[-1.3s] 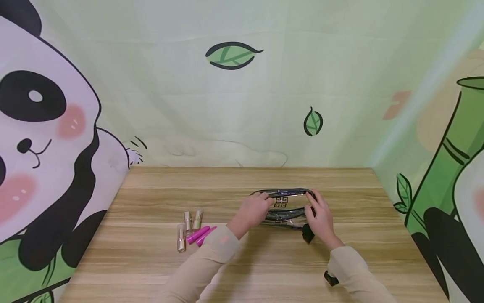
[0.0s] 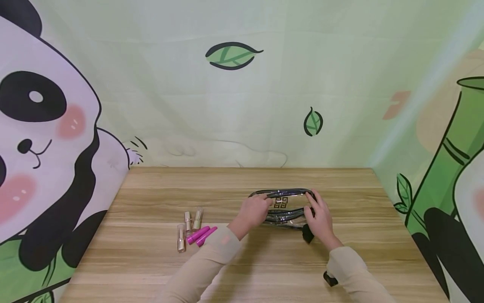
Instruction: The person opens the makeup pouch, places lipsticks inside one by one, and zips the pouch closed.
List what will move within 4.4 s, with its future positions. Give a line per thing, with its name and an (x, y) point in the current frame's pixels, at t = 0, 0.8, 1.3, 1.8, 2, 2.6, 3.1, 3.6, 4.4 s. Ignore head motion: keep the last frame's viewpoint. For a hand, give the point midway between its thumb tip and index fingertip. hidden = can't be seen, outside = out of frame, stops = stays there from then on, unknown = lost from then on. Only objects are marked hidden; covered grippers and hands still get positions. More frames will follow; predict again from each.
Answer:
left hand: (264, 200) (264, 200) (263, 199) (260, 197) (255, 195) (234, 195) (217, 202) (208, 209) (205, 221)

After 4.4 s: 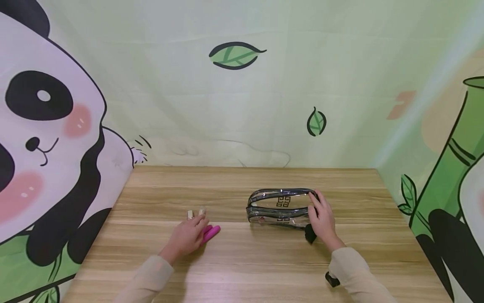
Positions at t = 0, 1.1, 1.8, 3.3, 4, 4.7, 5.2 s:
bright pink lipstick tube: (207, 229) (206, 229) (208, 229) (210, 218) (220, 210) (230, 202) (239, 200)
left hand: (207, 220) (206, 226) (207, 227) (208, 215) (218, 209) (224, 201) (233, 197)

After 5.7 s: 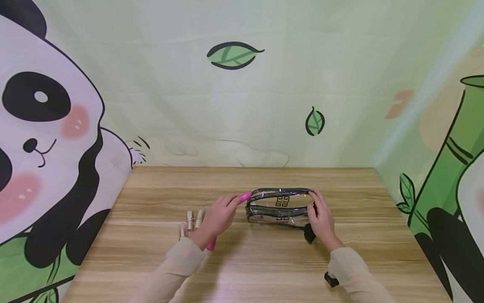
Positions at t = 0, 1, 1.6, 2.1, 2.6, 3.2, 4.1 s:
bright pink lipstick tube: (244, 198) (259, 195) (268, 197) (269, 199) (269, 203) (276, 210) (286, 220)
left hand: (237, 198) (248, 195) (257, 196) stops

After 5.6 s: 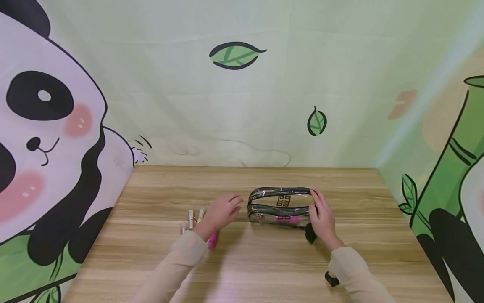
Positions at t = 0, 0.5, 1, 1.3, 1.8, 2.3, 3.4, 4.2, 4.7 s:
bright pink lipstick tube: (213, 240) (213, 240) (213, 240) (214, 237) (216, 233) (216, 232) (219, 227) (224, 212) (230, 206)
left hand: (239, 200) (229, 209) (224, 216) (221, 219) (217, 226) (216, 228) (218, 222) (220, 210) (226, 204)

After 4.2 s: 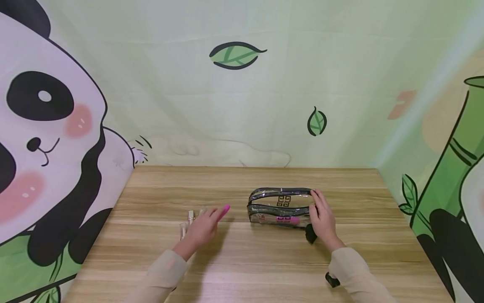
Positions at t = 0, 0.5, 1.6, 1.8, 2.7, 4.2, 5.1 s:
bright pink lipstick tube: (224, 212) (230, 206) (252, 197) (256, 195) (266, 197) hidden (270, 219)
left hand: (220, 210) (226, 204) (243, 197) (247, 196) (257, 196) stops

